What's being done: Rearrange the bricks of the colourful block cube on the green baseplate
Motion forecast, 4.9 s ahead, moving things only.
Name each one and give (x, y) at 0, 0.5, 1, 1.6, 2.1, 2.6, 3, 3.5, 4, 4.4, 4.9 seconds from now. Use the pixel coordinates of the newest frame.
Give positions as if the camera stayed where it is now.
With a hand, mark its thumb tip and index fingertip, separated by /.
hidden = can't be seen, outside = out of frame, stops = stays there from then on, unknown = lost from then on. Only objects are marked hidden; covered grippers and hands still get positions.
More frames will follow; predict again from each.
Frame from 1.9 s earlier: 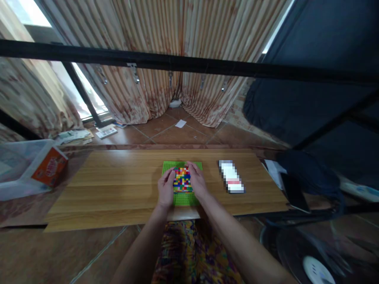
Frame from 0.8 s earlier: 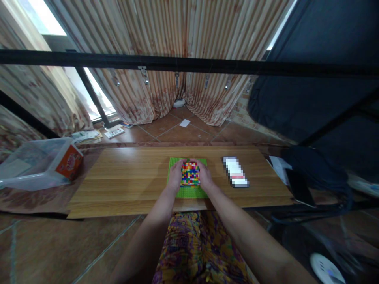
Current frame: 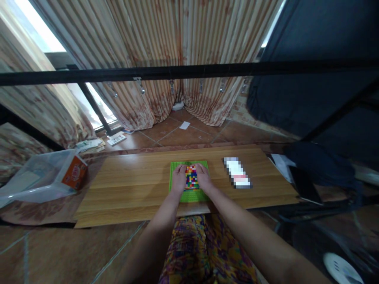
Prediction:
green baseplate: (189, 182) (189, 182) (189, 182) (189, 182) (191, 192) stops
left hand: (185, 166)/(189, 169) (184, 166)/(189, 166) (185, 166)/(189, 167) (190, 189)/(181, 176) (171, 181)/(172, 177) (185, 181)/(180, 173) (185, 183)/(180, 174) (186, 183)/(181, 174) stops
right hand: (196, 162)/(191, 168) (197, 164)/(191, 164) (196, 164)/(191, 165) (203, 168)/(196, 169) (205, 187)/(199, 188) (197, 177)/(197, 172) (197, 177)/(195, 173) (199, 167)/(194, 167) (202, 165)/(192, 169) (203, 164)/(194, 170) (203, 162)/(193, 170)

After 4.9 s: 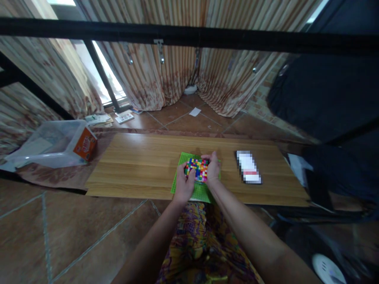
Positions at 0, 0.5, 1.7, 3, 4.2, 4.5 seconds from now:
green baseplate: (195, 178) (197, 182) (172, 169) (180, 186) (194, 180) (195, 176)
left hand: (193, 170)/(189, 164) (204, 186)/(185, 164) (168, 178)/(178, 169) (171, 188)/(182, 182) (172, 182)/(179, 182) (174, 195)/(174, 191)
right hand: (216, 152)/(202, 158) (214, 163)/(206, 162) (240, 174)/(235, 171) (224, 178)/(220, 172) (219, 203)/(211, 196) (222, 200)/(209, 191)

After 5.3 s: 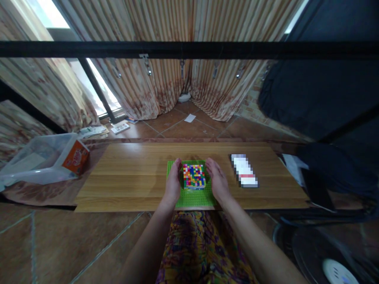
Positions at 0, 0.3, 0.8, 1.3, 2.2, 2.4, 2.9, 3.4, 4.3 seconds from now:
left hand: (176, 163)/(182, 160) (188, 167)/(190, 163) (188, 167)/(191, 167) (187, 161)/(190, 164) (187, 161)/(190, 165) (193, 158)/(189, 160) (200, 162)/(192, 163) (199, 158)/(195, 161) (185, 184)/(185, 178)
right hand: (212, 164)/(207, 160) (201, 166)/(197, 163) (200, 167)/(196, 165) (203, 165)/(198, 165) (202, 164)/(197, 165) (202, 164)/(197, 165) (204, 165)/(198, 165) (203, 166)/(198, 166) (208, 181)/(203, 175)

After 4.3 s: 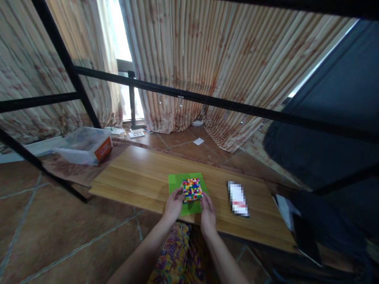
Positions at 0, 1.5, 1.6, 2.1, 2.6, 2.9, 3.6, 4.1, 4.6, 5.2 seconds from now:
left hand: (185, 195)/(185, 190) (186, 182)/(190, 180) (186, 181)/(190, 179) (189, 177)/(192, 182) (189, 178)/(192, 182) (189, 178)/(192, 183) (190, 178)/(191, 185) (183, 171)/(192, 179) (185, 177)/(190, 178) (186, 182)/(190, 180)
right hand: (205, 197)/(202, 192) (202, 182)/(197, 182) (203, 181)/(197, 181) (203, 177)/(195, 182) (202, 177)/(195, 182) (202, 178)/(195, 182) (199, 179)/(195, 183) unknown

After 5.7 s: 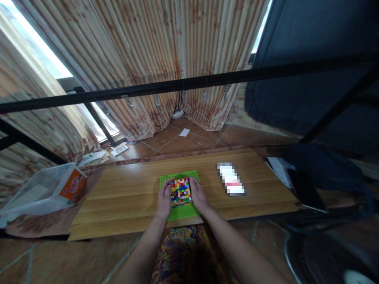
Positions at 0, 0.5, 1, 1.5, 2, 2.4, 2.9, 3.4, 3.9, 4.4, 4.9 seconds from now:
left hand: (172, 186)/(174, 181) (171, 187)/(173, 182) (171, 188)/(172, 181) (179, 198)/(173, 185) (179, 197)/(174, 184) (177, 197)/(172, 184) (177, 200)/(169, 186) (181, 204)/(171, 188) stops
right hand: (191, 179)/(185, 183) (191, 181)/(186, 182) (190, 183)/(187, 182) (190, 183)/(188, 184) (190, 182)/(189, 183) (192, 181)/(188, 182) (192, 181)/(188, 180) (191, 184)/(188, 179) (190, 185)/(188, 180) (178, 196)/(172, 189) (177, 197)/(171, 190)

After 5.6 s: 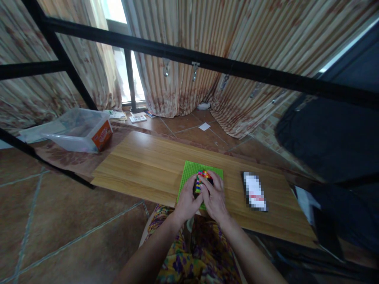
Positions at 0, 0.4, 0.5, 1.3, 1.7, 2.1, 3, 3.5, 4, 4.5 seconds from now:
right hand: (203, 186)/(198, 177) (205, 188)/(201, 177) (205, 190)/(200, 180) (200, 190)/(196, 181) (202, 190)/(197, 180) (203, 190)/(198, 181) (200, 186)/(197, 175) (203, 186)/(201, 174) (205, 186)/(202, 175) (218, 185)/(217, 178)

